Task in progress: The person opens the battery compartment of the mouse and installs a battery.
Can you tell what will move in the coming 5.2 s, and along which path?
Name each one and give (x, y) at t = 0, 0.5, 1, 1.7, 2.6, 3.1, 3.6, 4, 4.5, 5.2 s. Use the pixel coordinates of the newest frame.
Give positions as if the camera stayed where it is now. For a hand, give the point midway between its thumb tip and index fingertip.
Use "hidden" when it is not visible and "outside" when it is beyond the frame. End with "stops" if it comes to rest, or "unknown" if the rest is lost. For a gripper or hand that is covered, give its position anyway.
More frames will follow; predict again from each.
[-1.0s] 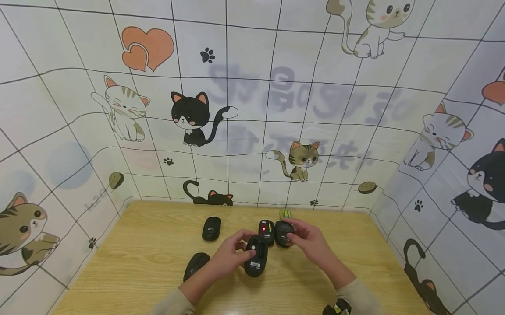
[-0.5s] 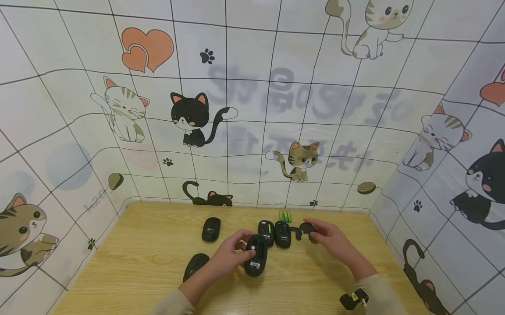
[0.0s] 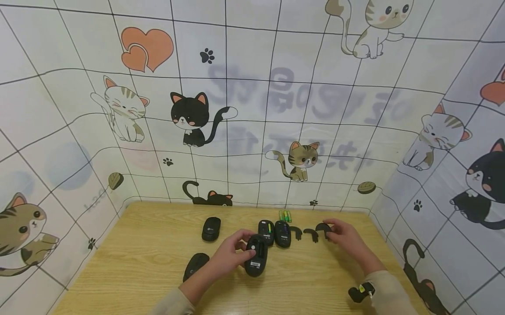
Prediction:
green battery: (289, 216) (289, 216) (289, 216) (289, 216) (289, 216) (294, 215) (298, 215) (294, 216) (279, 227) (264, 243)
right hand: (328, 229) (332, 231) (331, 232) (301, 216) (291, 217) (297, 213) (301, 210) (297, 212) (284, 221) (267, 237)

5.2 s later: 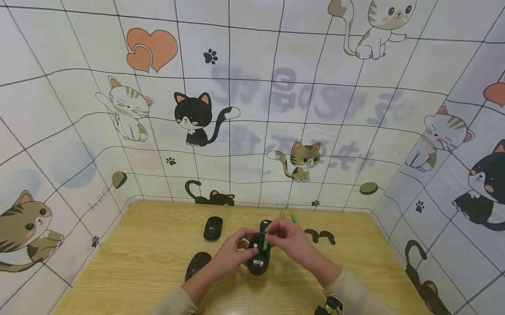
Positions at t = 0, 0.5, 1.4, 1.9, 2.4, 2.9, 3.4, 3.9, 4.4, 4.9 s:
black wireless mouse with white label: (258, 254) (258, 252) (260, 250) (261, 251) (261, 249) (260, 244) (261, 241) (255, 235) (251, 229) (251, 228)
green battery: (266, 242) (264, 248) (266, 247) (266, 247) (266, 243) (264, 237) (265, 233) (259, 228) (254, 224) (255, 223)
left hand: (262, 242) (262, 241) (263, 240) (264, 241) (263, 237) (262, 230) (263, 238) (257, 235) (254, 230) (255, 230)
right hand: (269, 237) (266, 241) (267, 236) (268, 238) (268, 234) (265, 239) (266, 240) (260, 235) (254, 229) (255, 229)

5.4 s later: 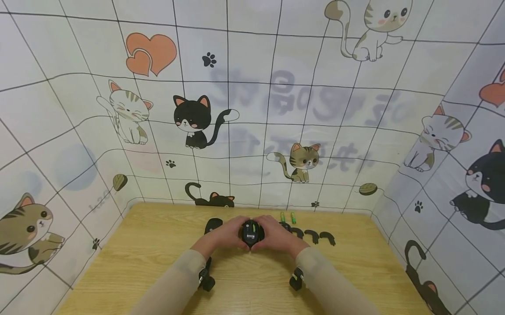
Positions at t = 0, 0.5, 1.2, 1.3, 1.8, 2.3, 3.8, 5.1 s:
black wireless mouse with logo: (213, 225) (213, 225) (213, 225) (213, 225) (213, 225) (213, 229) (221, 226) (254, 244)
left hand: (254, 236) (253, 235) (248, 231) (246, 231) (228, 226) (215, 230) (222, 228) (257, 247)
right hand: (254, 236) (254, 235) (252, 232) (250, 232) (233, 229) (221, 229) (224, 228) (261, 246)

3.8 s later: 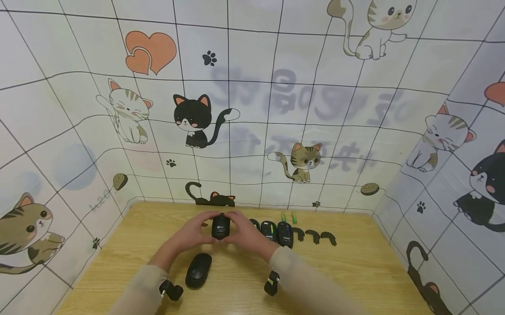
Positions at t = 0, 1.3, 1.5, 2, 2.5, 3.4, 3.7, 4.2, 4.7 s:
black wireless mouse with logo: (221, 227) (254, 245) (257, 247) (260, 246) (263, 244) (263, 244) (261, 251) (260, 257) (261, 259)
left hand: (223, 228) (258, 247) (261, 248) (263, 247) stops
right hand: (224, 228) (261, 246) (264, 248) (266, 249) (267, 244) (266, 245) (265, 244) (263, 248) (264, 249)

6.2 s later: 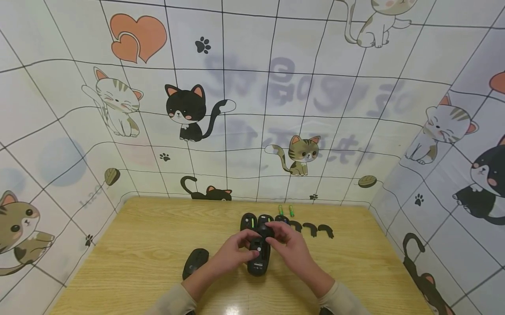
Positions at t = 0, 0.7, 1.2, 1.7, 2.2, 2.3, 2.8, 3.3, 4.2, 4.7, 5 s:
black battery cover: (264, 231) (278, 226) (293, 222) (317, 219) (336, 221) (338, 222) (341, 226) (340, 228) stops
right hand: (269, 233) (282, 226) (298, 224) (322, 220) (340, 221) (343, 222) (346, 225) (344, 228) (339, 221) (313, 211) (301, 208)

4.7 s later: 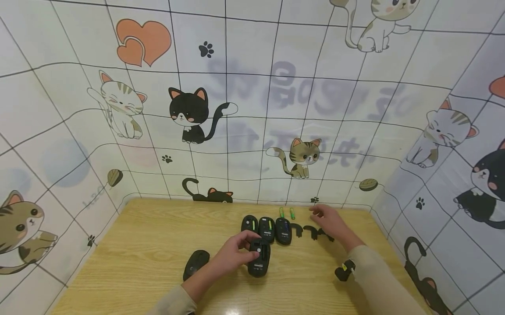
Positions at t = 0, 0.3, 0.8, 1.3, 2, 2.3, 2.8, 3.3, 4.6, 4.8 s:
green battery: (293, 214) (293, 214) (292, 213) (292, 211) (292, 206) (287, 209) (278, 219) (269, 235) (264, 249) (264, 248)
right hand: (314, 213) (302, 211) (294, 211) (293, 213) (294, 206) (290, 207) (282, 214) (274, 229) (265, 242) (265, 241)

